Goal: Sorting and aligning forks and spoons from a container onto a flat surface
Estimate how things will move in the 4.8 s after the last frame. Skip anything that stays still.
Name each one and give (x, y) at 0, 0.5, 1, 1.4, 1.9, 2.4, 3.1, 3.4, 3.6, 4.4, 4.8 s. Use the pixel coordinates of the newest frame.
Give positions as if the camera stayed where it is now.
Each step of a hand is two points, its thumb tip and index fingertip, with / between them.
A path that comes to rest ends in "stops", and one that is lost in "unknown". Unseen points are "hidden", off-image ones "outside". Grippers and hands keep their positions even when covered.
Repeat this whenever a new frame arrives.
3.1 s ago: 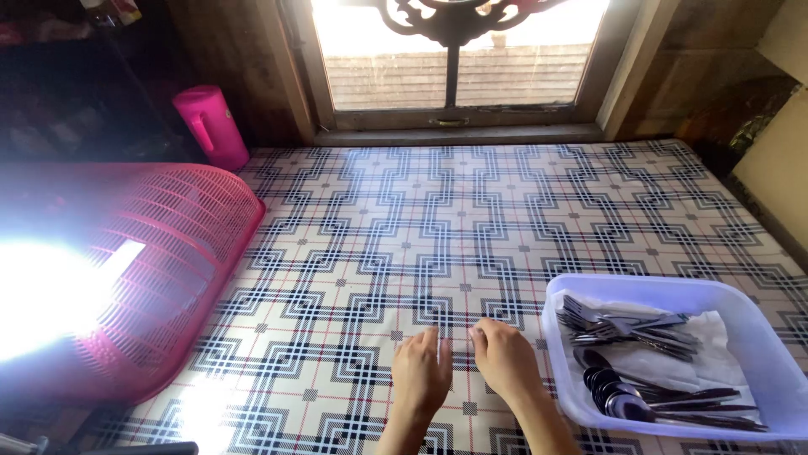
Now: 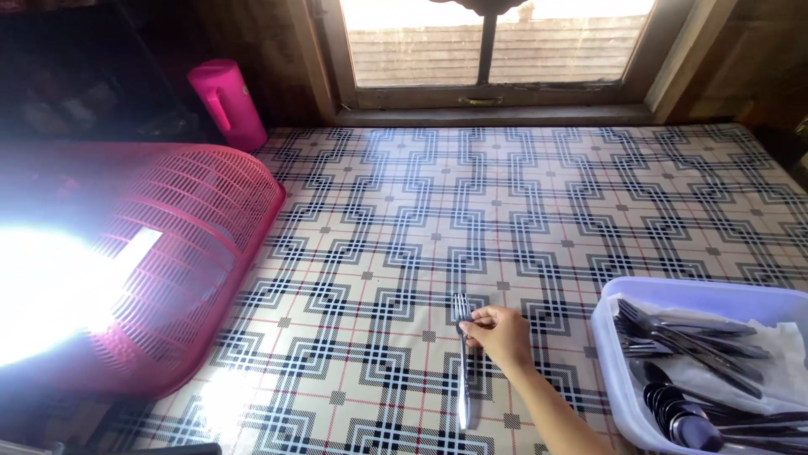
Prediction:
metal fork: hidden hidden hidden hidden hidden (684, 344) (509, 334) (496, 347) (493, 349) (479, 361) (480, 362)
left hand: (553, 437)/(550, 444) (400, 349)/(398, 359) (374, 334)/(376, 337) stops
right hand: (464, 324)/(470, 319) (459, 323)/(467, 317) (460, 321)/(469, 317) (577, 285)/(570, 272) (682, 345)/(683, 332) (679, 350)/(686, 342) (511, 329)/(509, 328) (496, 340)/(499, 341) (489, 341)/(495, 340) (478, 352)/(484, 349) (534, 317)/(533, 315)

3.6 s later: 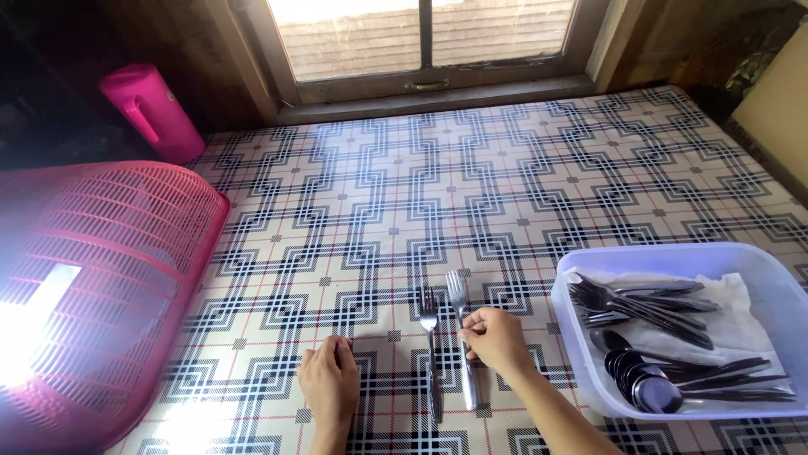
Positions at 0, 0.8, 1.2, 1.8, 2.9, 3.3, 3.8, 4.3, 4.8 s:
metal fork: (463, 339) (451, 353) stops
metal fork: hidden hidden hidden hidden (644, 264) (484, 336) (470, 352) stops
right hand: (459, 331)/(465, 329) (449, 345)/(455, 340) (497, 304)/(496, 302) (636, 320)/(631, 310) (640, 278)/(646, 270) (486, 329)/(484, 326) (465, 342)/(471, 340) (462, 343)/(471, 342) (631, 273)/(630, 261)

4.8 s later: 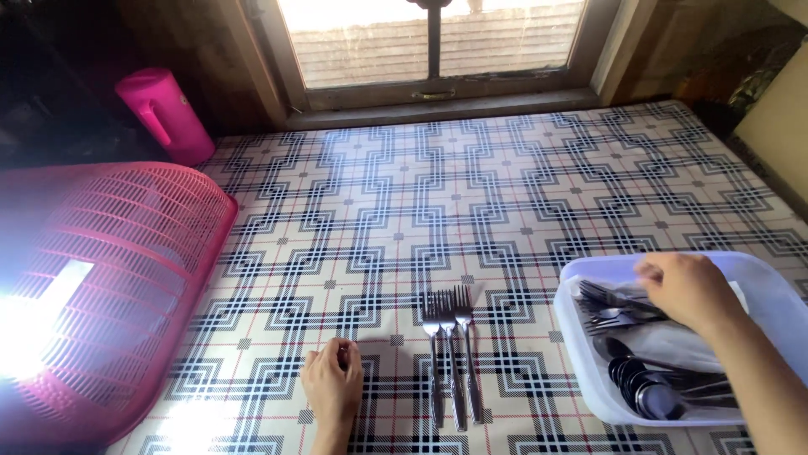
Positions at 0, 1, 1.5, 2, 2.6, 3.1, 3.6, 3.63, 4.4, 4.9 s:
metal fork: hidden (646, 306) (654, 302) (530, 313) (488, 340) (489, 347) stops
right hand: (634, 283)/(633, 270) (658, 311)/(651, 302) (663, 309)/(658, 301) (535, 318)/(529, 309) (487, 341)/(489, 334) (487, 346)/(491, 337) (486, 349)/(492, 343) (486, 349)/(492, 343) (647, 314)/(642, 303) (651, 316)/(651, 305)

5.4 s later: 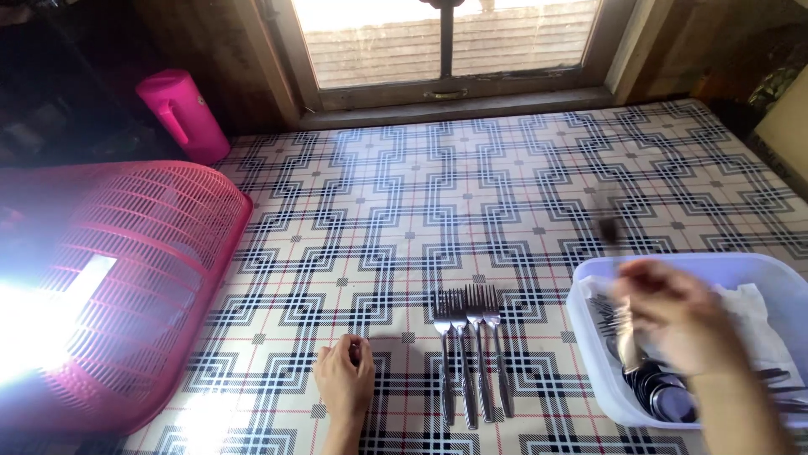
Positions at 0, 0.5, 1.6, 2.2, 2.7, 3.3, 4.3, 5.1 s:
metal fork: (620, 284) (513, 340) stops
metal fork: hidden hidden hidden hidden hidden hidden (689, 293) (531, 333)
right hand: (627, 286)/(622, 276) (513, 339)/(510, 337) (512, 349)/(515, 344) (511, 349)/(517, 344) (513, 350)/(518, 341) (668, 303)/(655, 293) (679, 296)/(684, 286) (528, 336)/(532, 327)

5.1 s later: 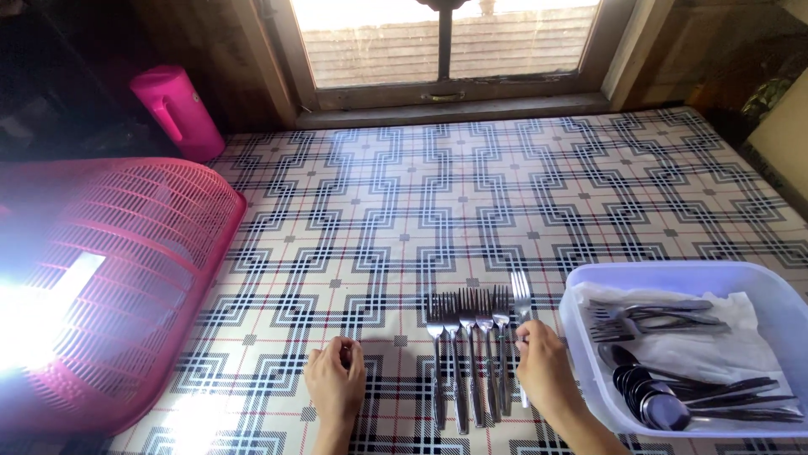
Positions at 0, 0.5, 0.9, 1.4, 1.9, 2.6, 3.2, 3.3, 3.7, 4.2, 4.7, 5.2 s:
metal fork: hidden hidden hidden hidden hidden hidden hidden hidden (656, 321) (669, 314) (609, 311) (461, 345)
right hand: (519, 341)/(523, 332) (518, 345)/(526, 334) (520, 347)/(527, 338) (521, 350)/(526, 339) (625, 309)/(614, 293) (666, 334)/(654, 328) (669, 331)/(650, 325) (669, 329)/(649, 324) (659, 327)/(664, 328) (688, 319)/(670, 310) (606, 309)/(590, 311) (446, 340)/(445, 335)

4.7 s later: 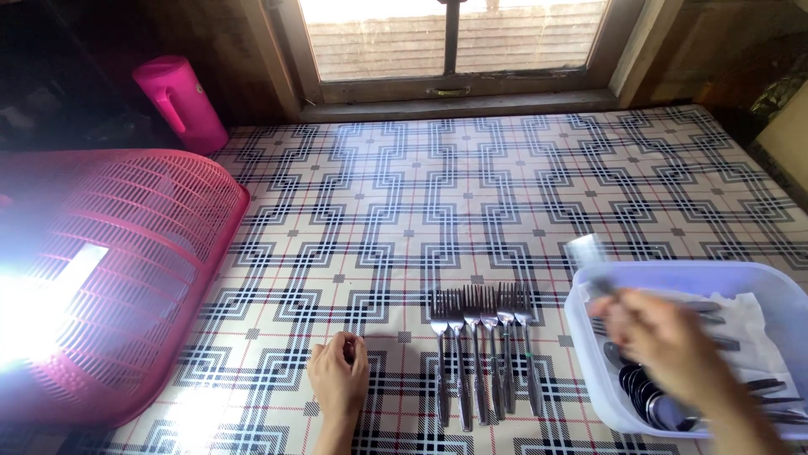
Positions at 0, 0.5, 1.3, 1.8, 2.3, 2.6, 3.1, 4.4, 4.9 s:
metal fork: (619, 311) (466, 343) (435, 355) (425, 354) stops
right hand: (615, 309)/(598, 311) (451, 337)/(450, 332) (425, 337)/(432, 336) (415, 337)/(423, 335) (419, 337)/(427, 340) (416, 342)/(426, 342) (454, 356)/(469, 349) (503, 314)/(504, 311) (642, 346)/(638, 324)

